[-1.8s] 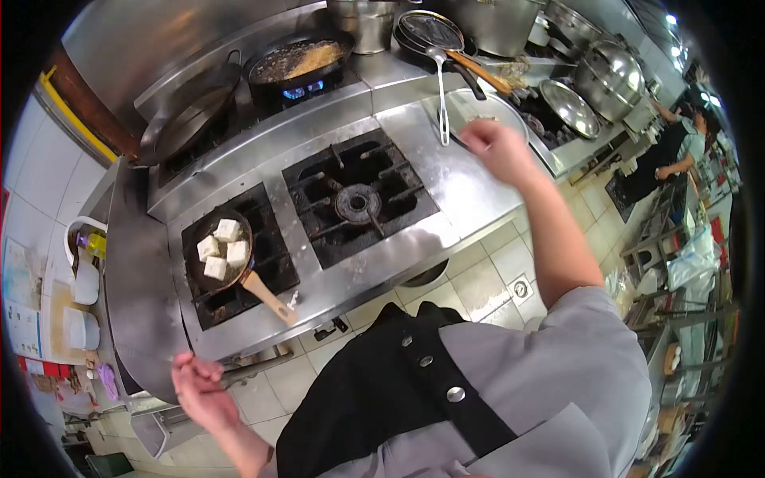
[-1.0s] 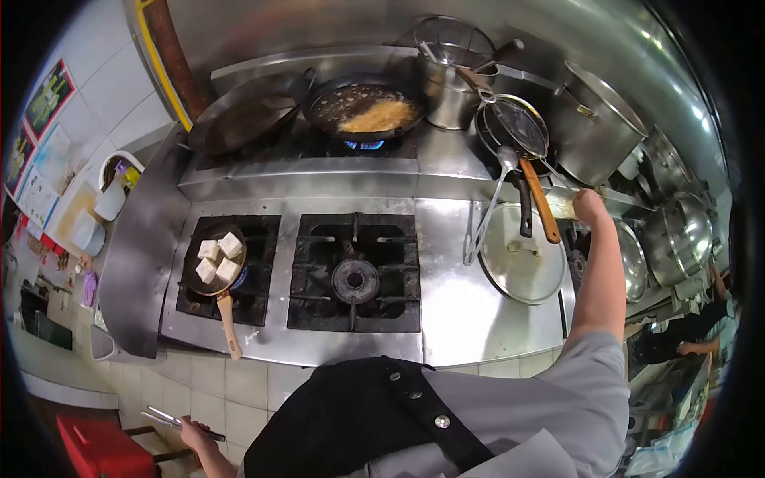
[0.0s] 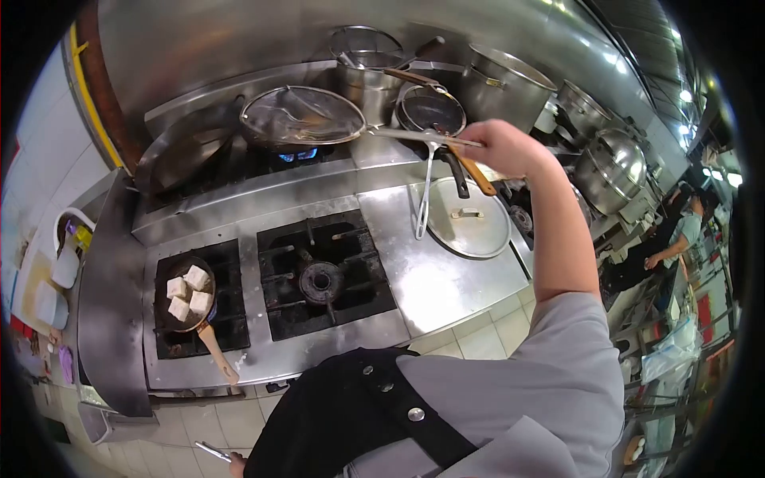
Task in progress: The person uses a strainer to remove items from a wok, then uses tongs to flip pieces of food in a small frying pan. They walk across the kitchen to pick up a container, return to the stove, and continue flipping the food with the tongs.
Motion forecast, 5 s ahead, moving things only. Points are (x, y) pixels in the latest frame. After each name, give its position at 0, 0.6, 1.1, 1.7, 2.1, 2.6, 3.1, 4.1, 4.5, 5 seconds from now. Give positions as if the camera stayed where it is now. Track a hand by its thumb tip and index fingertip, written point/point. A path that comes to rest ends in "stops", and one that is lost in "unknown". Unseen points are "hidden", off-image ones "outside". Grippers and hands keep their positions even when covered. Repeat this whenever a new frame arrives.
wire mesh strainer: (302, 116) (300, 75) (304, 84) (308, 95) (311, 103) (307, 98) (296, 103) (299, 82) (378, 4) (463, 75)
metal tongs: (218, 453) (233, 460) (227, 445) (263, 460) (263, 464) (263, 466) (260, 460) (262, 461) (249, 447) (256, 459)
golden fried food piece: (310, 127) (310, 127) (310, 127) (310, 127) (310, 127) (303, 128) (302, 128) (295, 122) stops
left hand: (230, 448)/(239, 453) (250, 438)/(258, 445) (249, 443)/(255, 449) (279, 463)/(281, 470) (275, 466)/(281, 474) (275, 468)/(284, 475) (272, 463)/(280, 470) (269, 459)/(276, 466) (254, 437)/(260, 446) (269, 464)/(278, 471)
right hand: (464, 152)/(465, 145) (392, 83)/(408, 88) (392, 137)/(394, 139) (437, 26)/(437, 23) (402, 47)/(400, 48) (402, 47)/(402, 46) (395, 72)/(391, 71) (416, 45)/(416, 44) (487, 44)/(489, 46) (520, 131)/(520, 136)

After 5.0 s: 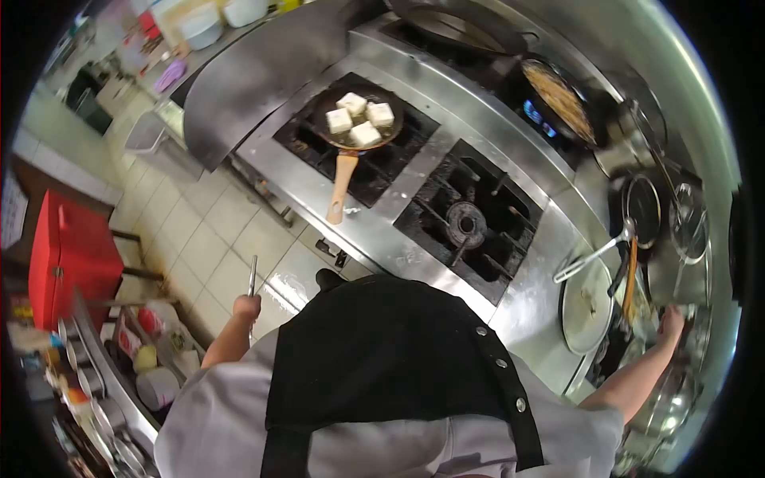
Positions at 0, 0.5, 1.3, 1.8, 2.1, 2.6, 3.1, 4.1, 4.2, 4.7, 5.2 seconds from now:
wire mesh strainer: (688, 222) (644, 211) stops
metal tongs: (252, 283) (255, 311) (230, 242) (242, 201) (375, 131) (383, 105) (373, 102) (376, 120) (376, 121) (403, 109) (390, 126)
left hand: (257, 297)/(255, 309) (259, 327)/(258, 335) (238, 256)/(244, 264) (241, 230)/(257, 218) (234, 245)/(236, 237) (222, 317)/(221, 322) (211, 288)/(210, 292) (213, 280)/(214, 285) (213, 278)/(214, 283) (219, 283)/(219, 287) (217, 275)/(218, 280)
right hand: (672, 301)/(668, 304) (632, 281)/(628, 281) (405, 299)/(407, 283) (254, 246)/(264, 208) (384, 167)/(403, 148) (406, 117)/(413, 109) (396, 112)/(401, 102) (386, 117)/(374, 136) (386, 116)/(374, 135) (418, 120)/(434, 115) (403, 142)/(421, 132)

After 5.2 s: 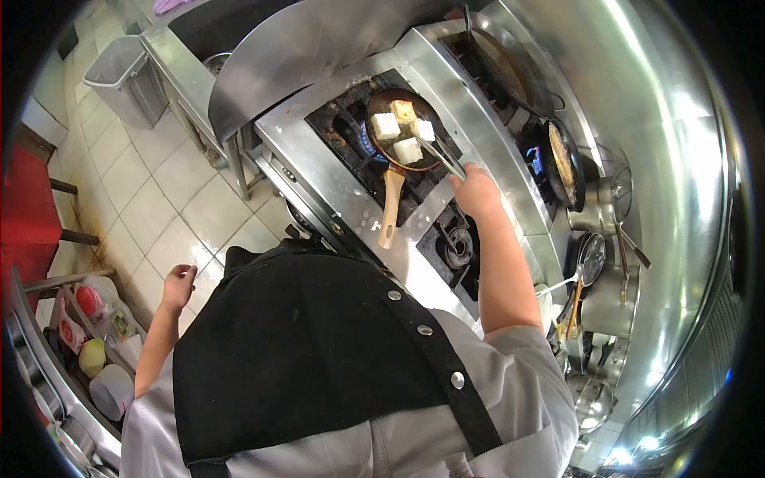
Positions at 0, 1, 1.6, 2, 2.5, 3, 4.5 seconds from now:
metal tongs: (441, 155) (444, 168) (435, 160) (409, 154) (409, 153) (414, 166) (439, 183)
right hand: (454, 178)/(468, 171) (461, 178)/(441, 184) (449, 192)/(459, 178) (424, 181)/(439, 167) (428, 168)/(415, 176) (431, 174)/(408, 183) (459, 192)/(438, 200)

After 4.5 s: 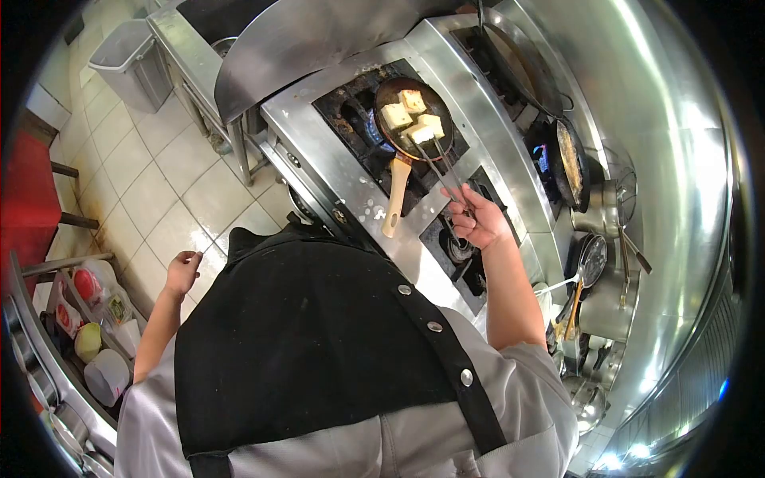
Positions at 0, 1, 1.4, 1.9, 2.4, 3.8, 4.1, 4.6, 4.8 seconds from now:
metal tongs: (446, 174) (473, 159) (456, 161) (515, 178) (439, 220) (429, 231) stops
left hand: (200, 254)/(197, 259) (200, 257)/(196, 261) (196, 268)/(191, 273) (195, 263)/(187, 268) (146, 113)/(139, 106) (237, 63)/(234, 58) stops
right hand: (466, 184)/(444, 191) (500, 183)/(504, 164) (480, 183)/(483, 165) (507, 212)/(517, 206) (422, 251)/(449, 246) (277, 409)/(284, 408) (275, 420)/(285, 412) (278, 400)/(284, 390) (283, 392)/(277, 399)

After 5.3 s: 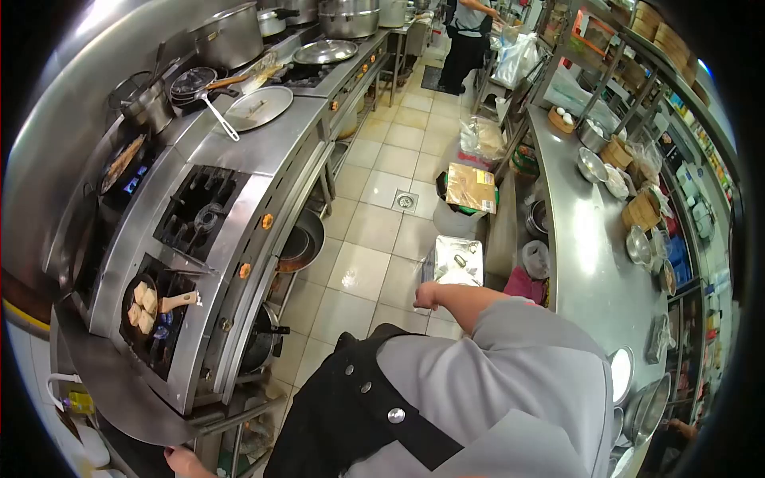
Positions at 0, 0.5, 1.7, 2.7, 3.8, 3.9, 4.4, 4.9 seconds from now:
left hand: (167, 441)/(170, 448) (168, 440)/(171, 448) (182, 388)/(178, 392) (394, 247)/(381, 250) outside (164, 468)/(161, 472) (168, 455)/(171, 462) (168, 456)/(174, 463)
right hand: (414, 305)/(425, 306) (420, 305)/(431, 306) (408, 273)/(410, 270) (512, 230)/(508, 232) (310, 286)/(317, 284) (275, 325)/(279, 323) (233, 372)/(241, 369) (208, 382)/(222, 371)

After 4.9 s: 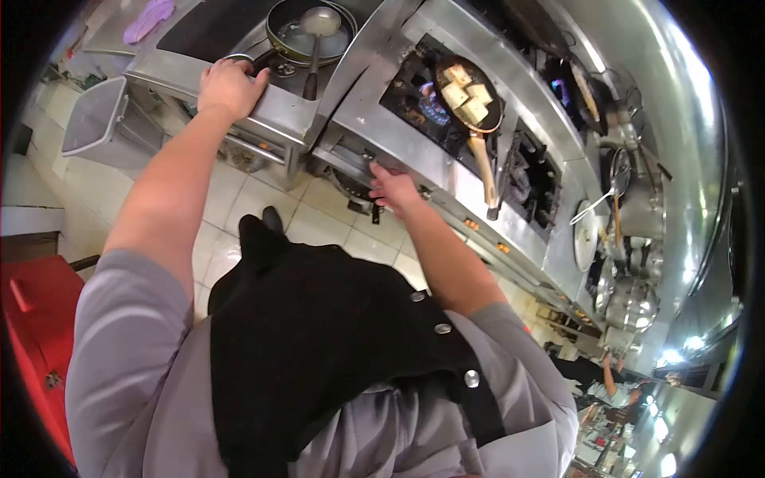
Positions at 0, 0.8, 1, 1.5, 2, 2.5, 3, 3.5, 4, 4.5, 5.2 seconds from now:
right hand: (370, 165)/(373, 177) (366, 156)/(364, 164) (365, 155)/(363, 163) (363, 154)/(361, 163) (363, 154)/(361, 163) (363, 155)/(361, 163) (355, 171)/(356, 181) (481, 176)/(497, 170) (462, 163)/(467, 168) (459, 161)/(462, 164) (483, 201)/(486, 196)

